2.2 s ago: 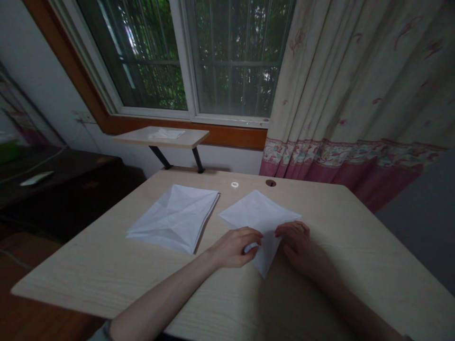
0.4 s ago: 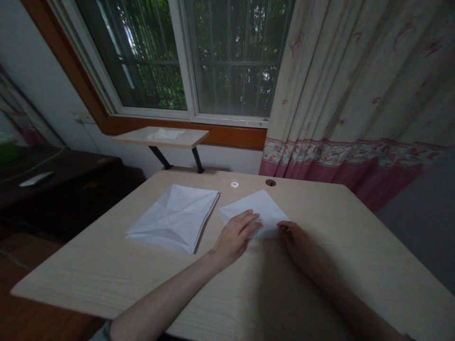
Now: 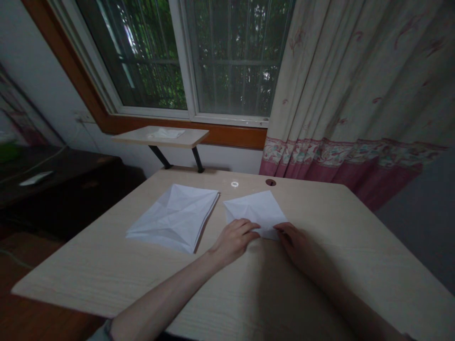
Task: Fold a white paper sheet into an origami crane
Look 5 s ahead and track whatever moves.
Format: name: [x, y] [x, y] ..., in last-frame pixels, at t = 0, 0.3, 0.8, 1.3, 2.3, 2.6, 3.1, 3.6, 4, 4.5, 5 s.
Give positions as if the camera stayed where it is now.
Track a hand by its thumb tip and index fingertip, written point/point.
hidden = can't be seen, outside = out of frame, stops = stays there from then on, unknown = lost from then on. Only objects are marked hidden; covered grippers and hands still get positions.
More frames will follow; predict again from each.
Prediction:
white paper sheet: [257, 217] [258, 217] [257, 217] [260, 218] [270, 223] stops
left hand: [252, 236]/[260, 237] [252, 238]/[260, 235] [251, 239]/[260, 235] [250, 237]/[257, 236] [246, 237]/[259, 234] [247, 238]/[260, 235] [249, 233]/[255, 232] [250, 229]/[249, 231] [249, 227]/[248, 228] [250, 230]/[248, 231] [253, 238]/[249, 238]
right hand: [282, 233]/[273, 230] [281, 236]/[271, 232] [279, 238]/[268, 227] [279, 238]/[269, 232] [276, 240]/[268, 237] [273, 241]/[265, 235] [272, 243]/[264, 236] stops

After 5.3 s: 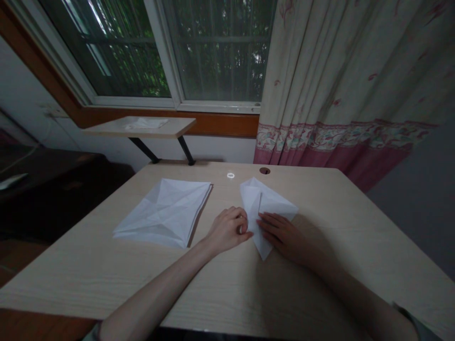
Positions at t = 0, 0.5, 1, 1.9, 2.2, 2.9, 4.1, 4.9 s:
left hand: [251, 235]/[242, 233] [255, 243]/[247, 233] [258, 260]/[244, 246] [251, 231]/[253, 227] [250, 229]/[254, 224] [251, 228]/[250, 230] [259, 244]/[260, 218] [258, 240]/[251, 210]
right hand: [266, 234]/[256, 223] [266, 234]/[257, 223] [266, 234]/[256, 223] [266, 234]/[257, 225] [268, 232]/[257, 223] [273, 225]/[264, 219] [288, 206]/[288, 195] [276, 218]/[285, 193]

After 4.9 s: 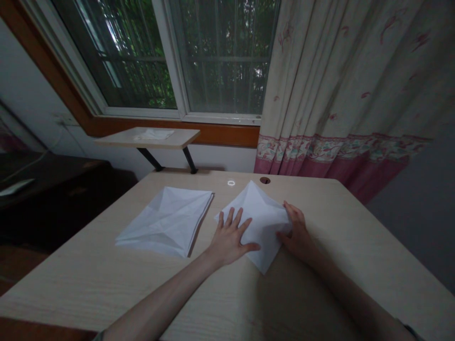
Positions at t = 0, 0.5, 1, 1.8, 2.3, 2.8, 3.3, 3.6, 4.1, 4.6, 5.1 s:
white paper sheet: [259, 221] [258, 228] [255, 234] [251, 240] [249, 239] [253, 239] stops
left hand: [259, 250]/[252, 220] [249, 227]/[241, 209] [235, 218]/[237, 203] [240, 220]/[242, 208] [242, 222]/[245, 214] [249, 229]/[250, 221] [251, 235]/[257, 223] [251, 235]/[257, 223] [251, 236]/[255, 221] [251, 236]/[250, 217] [252, 237]/[246, 214]
right hand: [277, 228]/[285, 204] [280, 231]/[283, 210] [293, 242]/[276, 220] [270, 247]/[259, 231] [266, 248]/[255, 233] [268, 244]/[257, 231] [265, 248]/[258, 228] [266, 248]/[257, 229] [264, 248]/[257, 229] [265, 250]/[258, 229] [261, 262]/[258, 229]

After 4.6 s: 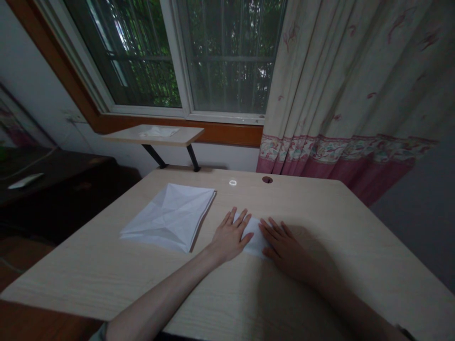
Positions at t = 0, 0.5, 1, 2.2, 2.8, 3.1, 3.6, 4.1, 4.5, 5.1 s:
white paper sheet: [255, 237] [256, 237] [255, 236] [256, 238] [259, 242] [261, 236] [262, 228] stops
left hand: [252, 234]/[251, 216] [253, 235]/[247, 213] [253, 231]/[249, 214] [244, 230]/[249, 227] [238, 220]/[240, 210] [239, 216]/[242, 211] [243, 222]/[248, 213] [246, 227]/[252, 217] [245, 228]/[251, 217] [250, 234]/[252, 218]
right hand: [265, 248]/[259, 227] [262, 260]/[259, 227] [265, 253]/[258, 234] [274, 245]/[263, 237] [283, 234]/[281, 220] [287, 226]/[292, 213] [282, 223]/[286, 205] [283, 223]/[287, 202] [288, 225]/[287, 205] [285, 223]/[291, 204]

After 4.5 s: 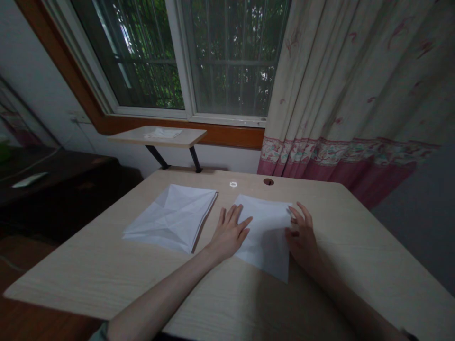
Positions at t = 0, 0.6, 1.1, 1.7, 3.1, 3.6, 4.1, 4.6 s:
white paper sheet: [264, 233] [264, 232] [258, 233] [249, 232] [263, 227] [254, 232] [246, 230] [245, 230]
left hand: [247, 229]/[252, 218] [251, 236]/[253, 219] [248, 225]/[248, 211] [232, 213]/[237, 204] [258, 247]/[254, 224] [247, 226]/[251, 219] [235, 214]/[243, 206] [240, 215]/[247, 214]
right hand: [289, 227]/[288, 207] [286, 225]/[293, 206] [287, 237]/[274, 224] [277, 257]/[264, 230] [287, 226]/[283, 227] [281, 237]/[270, 228] [268, 250]/[259, 234] [266, 254]/[255, 239]

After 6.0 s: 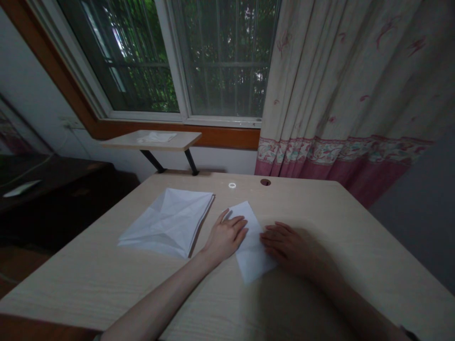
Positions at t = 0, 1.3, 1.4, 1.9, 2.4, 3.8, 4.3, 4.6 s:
white paper sheet: [250, 242] [255, 241] [255, 242] [254, 241] [252, 240] [261, 229] [261, 237] [260, 235]
left hand: [246, 229]/[250, 224] [249, 239]/[257, 226] [250, 239]/[257, 225] [251, 239]/[247, 218] [245, 227]/[246, 224] [245, 230]/[245, 227] stops
right hand: [267, 249]/[257, 243] [269, 249]/[259, 233] [266, 251]/[259, 232] [262, 256]/[258, 233] [261, 261]/[257, 237] [289, 233]/[275, 223] [287, 238]/[273, 226] [283, 236]/[272, 222]

